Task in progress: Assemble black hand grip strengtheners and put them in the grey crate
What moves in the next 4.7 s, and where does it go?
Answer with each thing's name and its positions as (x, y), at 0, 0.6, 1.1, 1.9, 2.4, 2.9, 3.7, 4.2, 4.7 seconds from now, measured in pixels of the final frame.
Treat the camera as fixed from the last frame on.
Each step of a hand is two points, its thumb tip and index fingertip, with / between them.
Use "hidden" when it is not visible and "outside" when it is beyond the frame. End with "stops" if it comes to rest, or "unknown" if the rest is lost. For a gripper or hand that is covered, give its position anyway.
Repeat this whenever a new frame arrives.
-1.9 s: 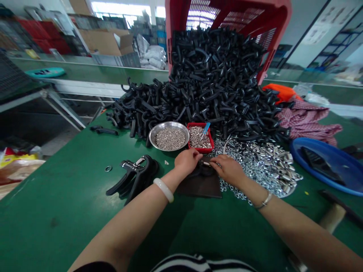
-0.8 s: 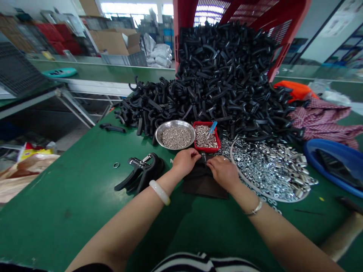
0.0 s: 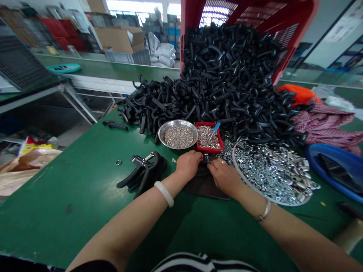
black hand grip strengthener: (203, 166) (208, 170) (209, 170) (209, 171) (212, 170) (213, 171) (213, 170) (212, 169) (207, 170)
wooden-handled hammer: (349, 236) (349, 236) (349, 236) (349, 236) (349, 236) outside (254, 191) (262, 178) (239, 183)
left hand: (201, 159)/(201, 160) (211, 163)/(210, 163) (209, 162)/(209, 162) (210, 164)/(209, 165) (208, 172)/(212, 167) (207, 177)/(212, 168) (206, 177)/(211, 167) (207, 177)/(211, 167) (205, 178)/(203, 160)
right hand: (213, 170)/(208, 168) (216, 178)/(211, 171) (217, 179)/(212, 172) (218, 179)/(213, 171) (279, 191)/(279, 183) (348, 258)/(346, 260) (284, 222)/(272, 198) (289, 217)/(284, 189) (269, 212)/(259, 188)

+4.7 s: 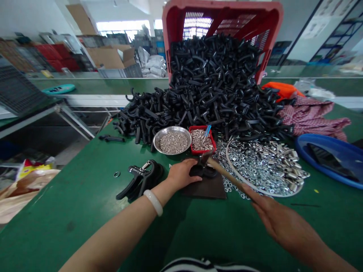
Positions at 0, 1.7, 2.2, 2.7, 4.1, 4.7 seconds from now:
black hand grip strengthener: (202, 171) (134, 174) stops
wooden-handled hammer: (234, 181) hidden (354, 221) stops
black plastic grip handle: hidden hidden (196, 120) (201, 108) (235, 163) (229, 164)
silver metal spring: hidden hidden hidden hidden (268, 168) (251, 166)
left hand: (201, 179)/(197, 163) (166, 133)/(165, 131) (199, 121)/(195, 118) (197, 103)/(196, 106) (243, 163)/(237, 164) (247, 170)/(242, 170)

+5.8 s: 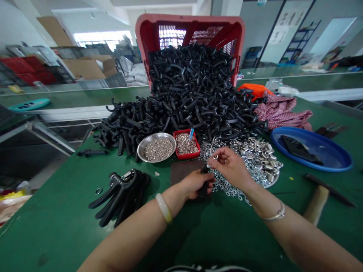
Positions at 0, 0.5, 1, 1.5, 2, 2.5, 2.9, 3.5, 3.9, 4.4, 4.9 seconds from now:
black plastic grip handle: (204, 180) (202, 174) (189, 174) (191, 175) (191, 174) (191, 177) (191, 178) (184, 175) (185, 168) stops
silver metal spring: (216, 158) (208, 158) hidden hidden hidden (194, 159) (193, 159) (189, 155) (192, 150) (188, 145) (193, 157)
left hand: (216, 175)/(211, 174) (217, 177)/(210, 177) (193, 155)/(195, 163) (191, 154)/(197, 165) (191, 154)/(196, 163) (196, 156)/(197, 163) (195, 156)/(195, 164) (187, 160)/(192, 164) (185, 168)/(192, 165) (192, 159)/(192, 161) (194, 156)/(190, 161)
right hand: (210, 160)/(215, 157) (203, 156)/(208, 157) (213, 165)/(212, 169) (206, 161)/(205, 163) (194, 160)/(195, 160) (212, 138)/(210, 139) (202, 140)/(203, 138) (197, 166)/(195, 166) (193, 173)/(187, 167) (196, 166)/(197, 163) (198, 156)/(201, 168)

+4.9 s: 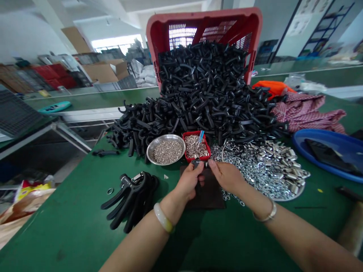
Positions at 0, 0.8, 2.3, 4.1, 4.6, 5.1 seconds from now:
silver metal spring: (204, 162) (205, 166) (207, 173) (213, 178) stops
left hand: (206, 162)/(201, 166) (204, 163)/(200, 169) (209, 190)/(203, 176) (207, 168)/(209, 165) (209, 169)/(212, 165) (207, 187)/(202, 168)
right hand: (210, 162)/(212, 174) (210, 165)/(211, 177) (210, 174)/(206, 170) unknown

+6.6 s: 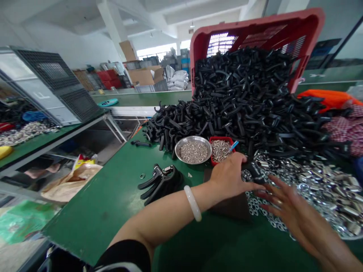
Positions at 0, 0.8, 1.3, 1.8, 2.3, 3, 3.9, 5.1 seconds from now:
black plastic grip handle: (252, 171) (236, 179) (233, 177) (241, 177) (231, 181) (231, 189) (231, 181) (223, 185)
black plastic hooked grip handle: hidden (167, 135) (226, 157) (233, 150) (226, 157) (225, 169) (229, 165) (225, 175)
silver metal spring: hidden (250, 173) (254, 158) (258, 157) (236, 159) hidden hidden (234, 185)
left hand: (270, 192)/(247, 163) (172, 132)/(170, 130) (240, 157)/(240, 158) (243, 151)/(241, 156) (232, 150)/(230, 158) (230, 158)/(229, 169) (241, 192)/(225, 161) (234, 195)/(228, 168)
right hand: (286, 185)/(270, 178) (251, 163)/(249, 169) (246, 156)/(244, 160) (250, 154)/(251, 159) (231, 161)/(230, 163) (232, 172)/(233, 174) (231, 164)/(227, 164) (229, 157)/(228, 158)

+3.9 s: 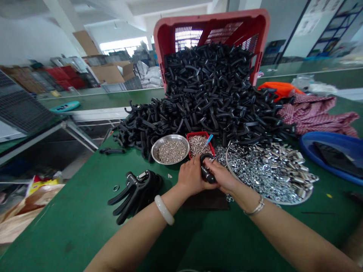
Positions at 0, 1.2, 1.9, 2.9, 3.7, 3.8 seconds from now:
black plastic grip handle: (207, 175) (202, 180) (196, 182) (202, 183) stops
black plastic hooked grip handle: (204, 159) (203, 169) (196, 171) (201, 171) (205, 171) (205, 169)
left hand: (216, 183)/(201, 155) (211, 188)/(204, 162) (196, 148)/(195, 148) (202, 170)/(201, 170) (210, 196)/(205, 170) (210, 196)/(204, 165)
right hand: (205, 158)/(202, 159) (205, 150)/(205, 151) (216, 162)/(214, 163) (214, 173)/(210, 172) (221, 181)/(214, 172) (223, 180)/(215, 170)

